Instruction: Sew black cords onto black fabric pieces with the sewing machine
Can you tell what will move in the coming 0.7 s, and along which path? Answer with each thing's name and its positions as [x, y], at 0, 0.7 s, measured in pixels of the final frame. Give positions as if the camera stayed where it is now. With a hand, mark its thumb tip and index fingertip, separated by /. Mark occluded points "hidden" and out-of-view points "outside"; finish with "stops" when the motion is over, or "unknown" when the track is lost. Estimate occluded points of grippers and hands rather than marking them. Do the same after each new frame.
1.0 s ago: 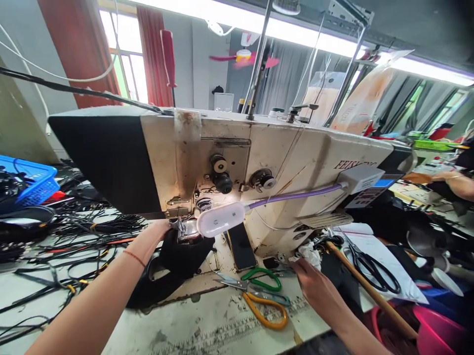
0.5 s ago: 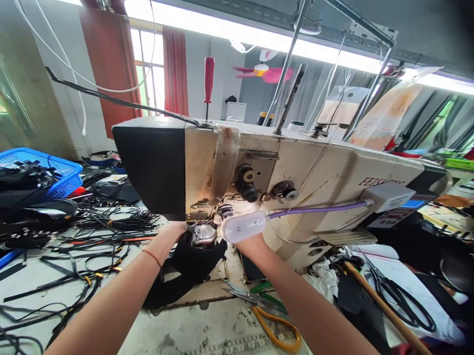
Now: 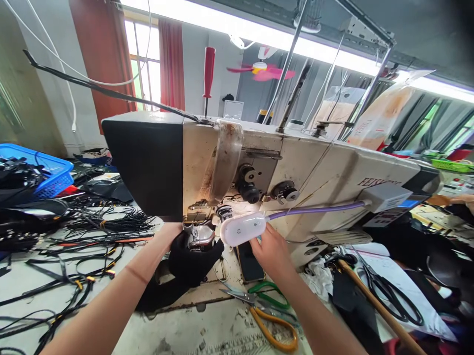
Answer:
left hand: [183, 206]/[184, 210] [184, 251]/[189, 256]
right hand: [250, 230]/[248, 230] [203, 269]/[203, 276]

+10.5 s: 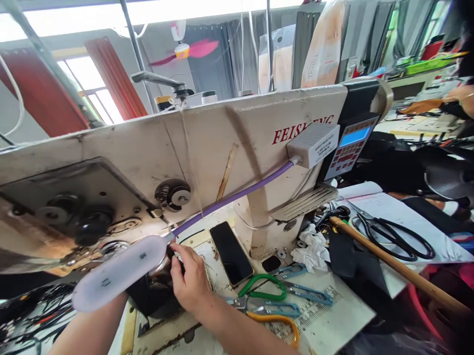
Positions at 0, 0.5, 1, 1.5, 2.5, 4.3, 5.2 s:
black fabric piece: [154, 294] [147, 301] [146, 297] [133, 307] [133, 306] [134, 302] [131, 307]
right hand: [176, 260]/[168, 246] [176, 258]/[168, 256] [176, 258]/[170, 258] [177, 265]/[170, 259] [152, 271]/[158, 270] [157, 289]/[165, 295] [157, 287]/[162, 288]

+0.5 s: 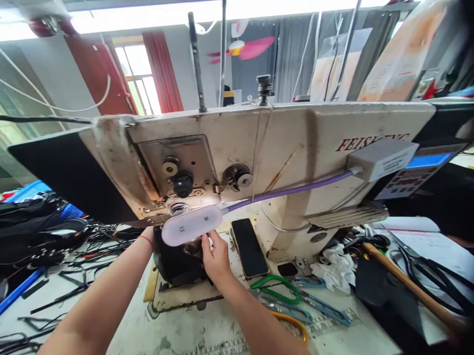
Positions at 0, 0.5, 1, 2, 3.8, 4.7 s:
black fabric piece: [178, 262] [174, 260] [168, 263] [169, 262] [168, 259] [166, 263]
right hand: [205, 235]/[197, 232] [205, 236]/[198, 234] [206, 241]/[201, 235] [187, 240]/[191, 240] [186, 256]/[190, 263] [187, 253]/[189, 257]

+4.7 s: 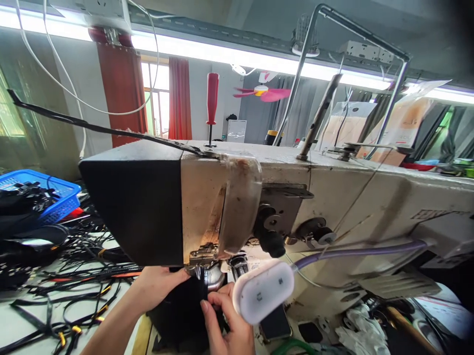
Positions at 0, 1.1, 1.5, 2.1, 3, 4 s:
right hand: [207, 303]/[205, 306] [214, 265]/[210, 263] [217, 261]/[209, 268] [221, 269]/[217, 263] [215, 302]/[205, 279] [215, 300]/[204, 277]

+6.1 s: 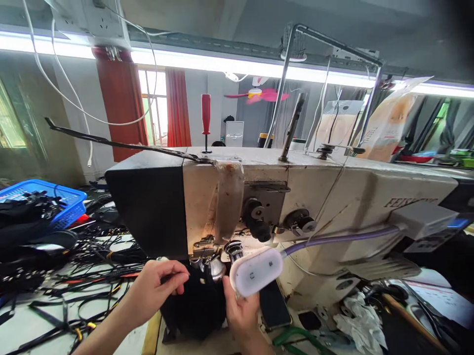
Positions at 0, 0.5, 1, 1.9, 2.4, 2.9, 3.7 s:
left hand: [187, 277]/[188, 286] [196, 270]/[189, 280] [197, 268]/[189, 280] [198, 269]/[190, 280] [196, 265]/[193, 266] [204, 278]/[196, 261] [197, 277]/[191, 258]

